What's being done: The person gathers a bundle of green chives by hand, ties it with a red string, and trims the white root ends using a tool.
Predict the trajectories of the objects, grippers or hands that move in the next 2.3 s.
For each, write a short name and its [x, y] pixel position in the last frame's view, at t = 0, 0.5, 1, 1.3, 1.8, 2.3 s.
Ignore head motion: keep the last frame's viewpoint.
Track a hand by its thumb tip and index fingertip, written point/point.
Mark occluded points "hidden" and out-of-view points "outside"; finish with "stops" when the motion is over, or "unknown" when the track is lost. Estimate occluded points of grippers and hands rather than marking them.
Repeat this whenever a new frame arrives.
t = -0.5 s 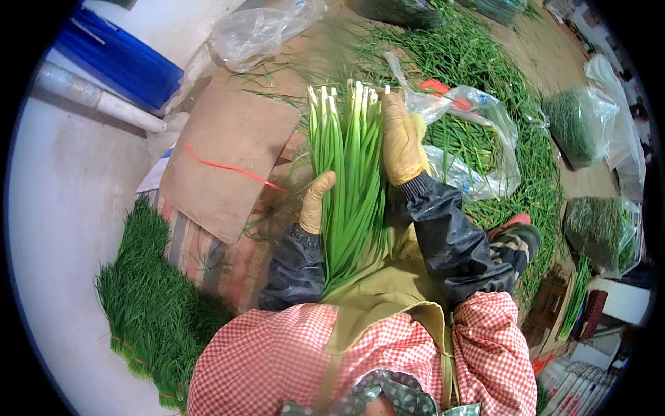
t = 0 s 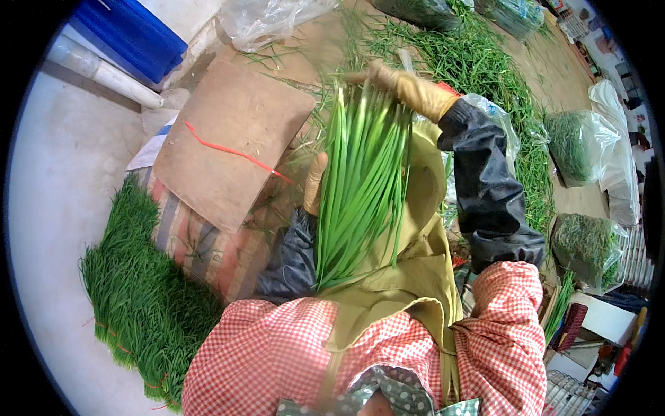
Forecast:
bundle of green chives with white ends: [362, 177] [370, 172] [376, 176] [372, 179] [385, 183] [386, 177]
left hand: [318, 152]/[352, 148] [357, 161]/[367, 148] [366, 168]/[396, 169] [346, 158]/[378, 151] [364, 174]/[386, 161] [340, 174]/[373, 166]
right hand: [376, 66]/[356, 64] [402, 80]/[379, 65] [371, 100]/[356, 72] [374, 96]/[360, 75] [375, 98]/[375, 96] [513, 3]/outside

